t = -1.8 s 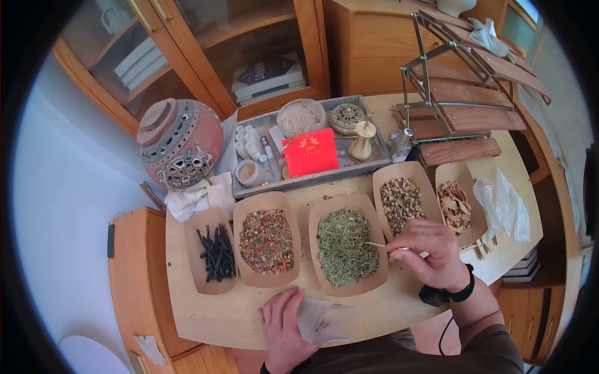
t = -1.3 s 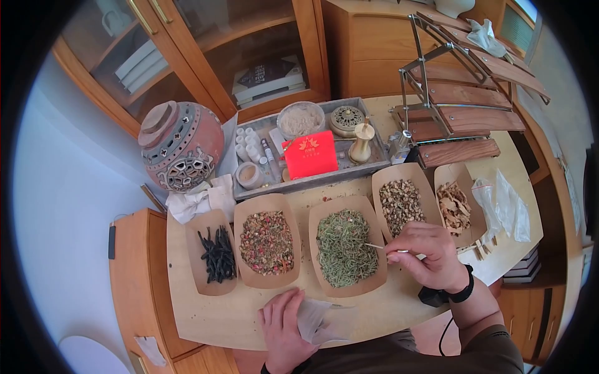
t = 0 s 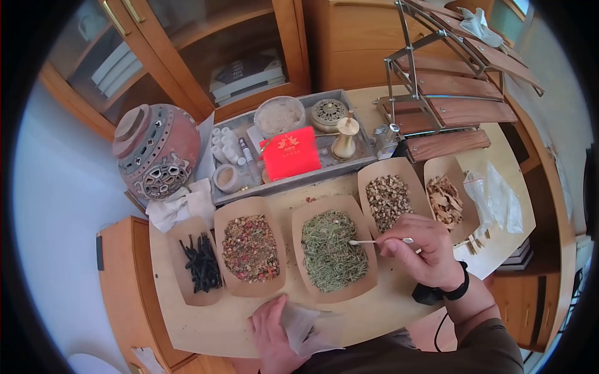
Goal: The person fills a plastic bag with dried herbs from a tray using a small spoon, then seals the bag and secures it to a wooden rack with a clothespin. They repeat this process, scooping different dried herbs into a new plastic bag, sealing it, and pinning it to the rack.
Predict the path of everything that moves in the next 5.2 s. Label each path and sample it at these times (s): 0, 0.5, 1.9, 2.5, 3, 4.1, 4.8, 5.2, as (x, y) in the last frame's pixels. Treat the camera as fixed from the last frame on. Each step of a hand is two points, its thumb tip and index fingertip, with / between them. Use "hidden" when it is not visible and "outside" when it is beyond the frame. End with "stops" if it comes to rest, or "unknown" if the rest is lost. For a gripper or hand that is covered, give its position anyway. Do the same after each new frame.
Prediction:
small long-handled spoon: (378, 241) (375, 249) (373, 294) (373, 282) (374, 276) (383, 299) (351, 329) (399, 279)
small translucent plastic bag: (310, 330) (311, 329) (283, 324) (296, 332) (298, 330) (307, 314) stops
left hand: (327, 334)/(283, 297) (324, 333)/(285, 298) (306, 344)/(265, 306) (306, 345)/(270, 312) (312, 338)/(274, 306) (324, 330)/(277, 299) stops
right hand: (386, 247)/(381, 244) (384, 253)/(379, 252) (376, 321)/(371, 308) (387, 296)/(386, 283) (388, 282)/(387, 299) (414, 304)/(415, 318) (385, 337)/(398, 335) (421, 293)/(427, 301)

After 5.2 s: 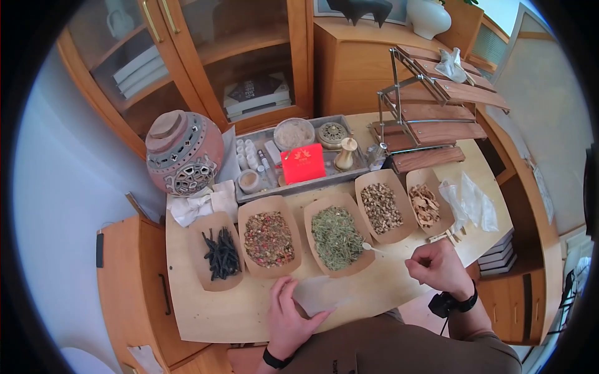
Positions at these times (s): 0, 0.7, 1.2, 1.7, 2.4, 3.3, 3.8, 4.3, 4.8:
small long-handled spoon: (389, 256) (369, 249) (377, 247) (353, 287) (376, 257) (371, 250) (370, 270) (365, 278) (359, 283)
right hand: (408, 265)/(414, 273) (385, 254)/(385, 269) (397, 254)/(397, 269) (385, 294)/(390, 293) (395, 265)/(402, 276) (392, 255)/(394, 271) (395, 273)/(400, 286) (392, 280)/(398, 291) (389, 287)/(395, 297)

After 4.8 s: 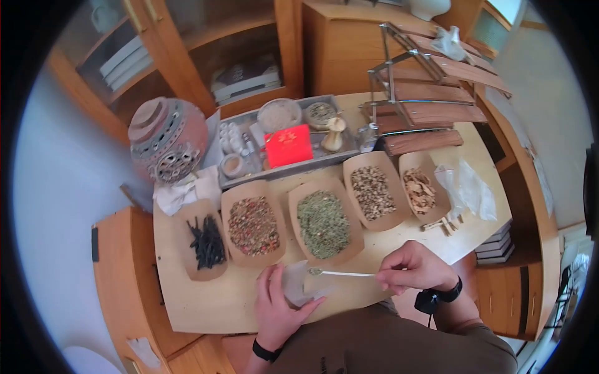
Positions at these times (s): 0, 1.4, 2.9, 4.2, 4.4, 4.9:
small long-handled spoon: (346, 274) (353, 235) (339, 282) (374, 240) (368, 241) (356, 244)
right hand: (378, 280)/(384, 291) (368, 244)/(377, 258) (367, 290)/(373, 294) (397, 252)/(402, 263) (392, 253)/(398, 262) (380, 255)/(387, 267)

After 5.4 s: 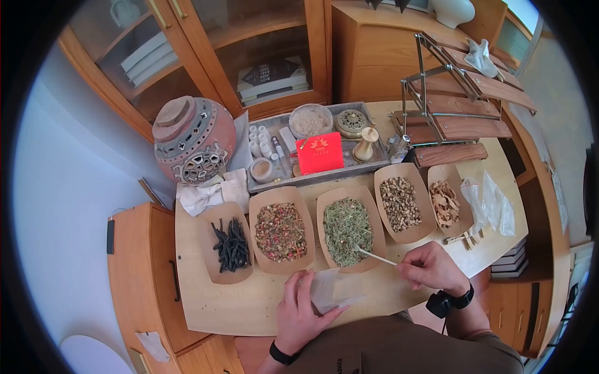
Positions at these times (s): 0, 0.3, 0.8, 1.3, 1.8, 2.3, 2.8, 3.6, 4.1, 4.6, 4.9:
small long-handled spoon: (379, 258) (379, 258) (375, 251) (397, 252) (374, 252) (383, 247) (372, 288) (372, 258) (371, 253) (362, 254) (360, 254)
right hand: (399, 268)/(407, 280) (399, 266)/(403, 277) (393, 263)/(399, 277) (416, 267)/(421, 279) (386, 258)/(389, 274) (402, 257)/(402, 272) (404, 299)/(412, 300) (387, 267)/(394, 280) (388, 259)/(391, 276) (382, 261)/(388, 277) (380, 261)/(387, 276)

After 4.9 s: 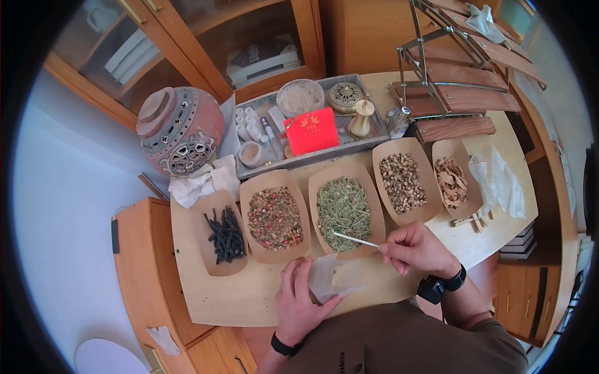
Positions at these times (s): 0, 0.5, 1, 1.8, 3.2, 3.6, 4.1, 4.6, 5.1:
small long-handled spoon: (358, 240) (362, 241) (375, 236) (394, 234) (387, 254) (379, 280) (394, 248) (390, 241) (381, 250)
right hand: (381, 248)/(388, 264) (384, 251)/(391, 265) (397, 246)/(400, 262) (418, 256)/(422, 265) (415, 263)/(417, 277) (411, 291)/(417, 293) (423, 268)/(428, 276) (414, 259)/(420, 264) (405, 266)/(409, 266)

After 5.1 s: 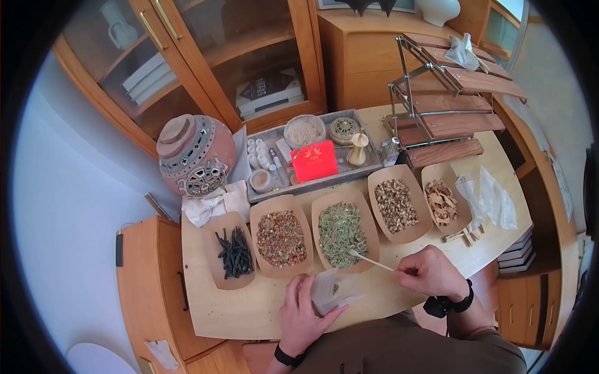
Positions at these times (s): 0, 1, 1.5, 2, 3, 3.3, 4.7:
small long-handled spoon: (376, 264) (372, 266) (370, 267) (373, 265) (358, 266) (362, 259) (365, 297)

